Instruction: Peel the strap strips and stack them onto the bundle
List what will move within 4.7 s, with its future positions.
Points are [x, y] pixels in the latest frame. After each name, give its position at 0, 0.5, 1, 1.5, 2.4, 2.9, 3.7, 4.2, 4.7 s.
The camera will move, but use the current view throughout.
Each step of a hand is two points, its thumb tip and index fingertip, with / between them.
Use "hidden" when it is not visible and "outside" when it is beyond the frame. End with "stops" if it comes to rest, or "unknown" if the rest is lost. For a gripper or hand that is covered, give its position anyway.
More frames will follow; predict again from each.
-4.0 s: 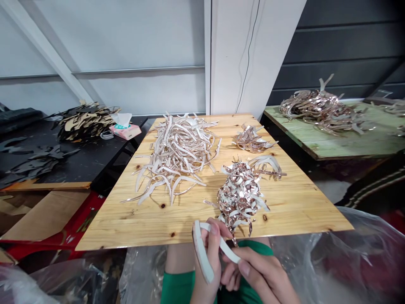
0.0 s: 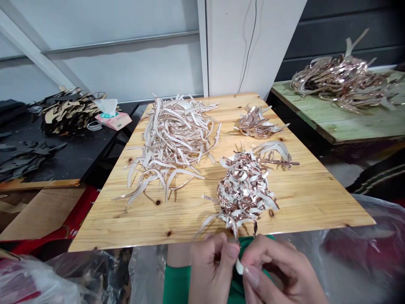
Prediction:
white and rose-gold strap strip: [235, 245] [238, 232] [246, 247] [240, 272] [238, 263] [171, 143] hidden hidden hidden
white and rose-gold strap strip: hidden hidden hidden hidden hidden hidden [279, 145] [330, 128] [294, 293]
left hand: [234, 243]/[226, 275] [249, 294]/[249, 284] [243, 266]/[247, 299] [227, 246]/[226, 277] [207, 225]/[207, 252] [162, 140]/[170, 152] [214, 141]/[211, 148] [226, 154]/[227, 167] [254, 263]/[258, 271]

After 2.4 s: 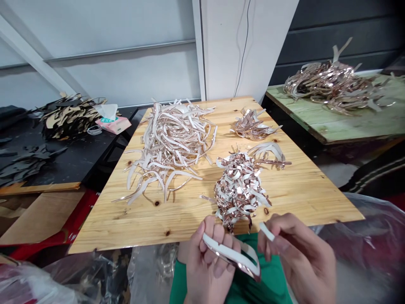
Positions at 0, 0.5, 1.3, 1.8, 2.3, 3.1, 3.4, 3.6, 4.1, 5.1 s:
white and rose-gold strap strip: [233, 256] [170, 144] hidden hidden hidden hidden hidden hidden hidden hidden
white and rose-gold strap strip: hidden hidden [273, 146] [314, 129] [284, 281] [251, 245] [220, 228] [214, 237] [210, 234] [204, 239]
left hand: [204, 221]/[205, 247] [162, 142]/[169, 153] [210, 143]/[208, 149] [221, 155]/[222, 167] [248, 256]/[252, 264] [224, 246]/[228, 256] [201, 239]/[211, 260] [222, 248]/[232, 253] [225, 235]/[244, 247] [218, 237]/[234, 240]
right hand: [274, 232]/[273, 243] [255, 212]/[252, 207] [276, 160]/[272, 161] [332, 150]/[306, 176] [290, 276]/[292, 238] [238, 272]/[241, 250] unknown

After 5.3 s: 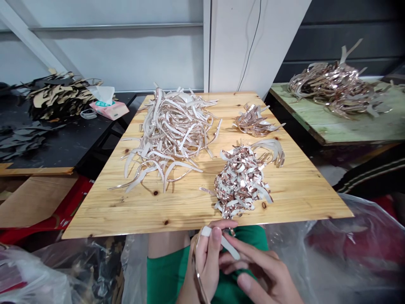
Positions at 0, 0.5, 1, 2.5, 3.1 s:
white and rose-gold strap strip: [205, 231] [200, 232] [198, 245] [214, 250] [231, 273]
left hand: [219, 229]/[233, 231] [214, 230]/[228, 232] [209, 236]/[224, 239] [239, 292]/outside [215, 261]/[214, 294]
right hand: [234, 269]/[225, 235] [237, 264]/[226, 239] [229, 252]/[224, 261] [242, 295]/outside [258, 272]/[256, 284]

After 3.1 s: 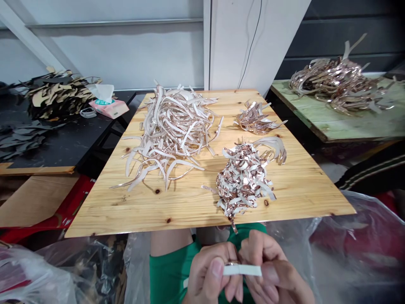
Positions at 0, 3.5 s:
white and rose-gold strap strip: [235, 269] [222, 265]
left hand: [219, 258]/[218, 290] [225, 259]/[233, 285]
right hand: [263, 268]/[260, 280] [258, 262]/[264, 287]

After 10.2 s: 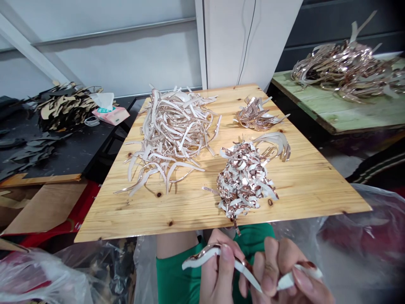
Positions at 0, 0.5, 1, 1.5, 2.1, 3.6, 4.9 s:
white and rose-gold strap strip: [240, 266] [240, 259] [222, 259] [231, 250] [266, 255] [230, 277] [209, 254]
left hand: [224, 244]/[236, 261] [202, 248]/[227, 252] [210, 254]/[234, 258] [234, 239]/[239, 250] [245, 241]/[255, 264] [231, 280]/[246, 285] [259, 269]/[266, 277]
right hand: [301, 268]/[289, 291] [290, 253]/[269, 257] [227, 266]/[236, 267] [239, 254]/[245, 275] [281, 242]/[279, 269] [280, 246]/[278, 272] unknown

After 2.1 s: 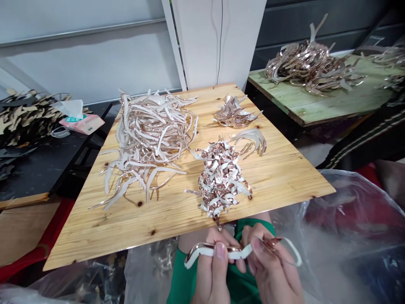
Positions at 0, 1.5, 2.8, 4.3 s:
white and rose-gold strap strip: [240, 253] [205, 282] [185, 261] [197, 228]
left hand: [220, 242]/[232, 263] [205, 285]/[222, 286] [229, 270]/[240, 274] [207, 261]/[217, 270]

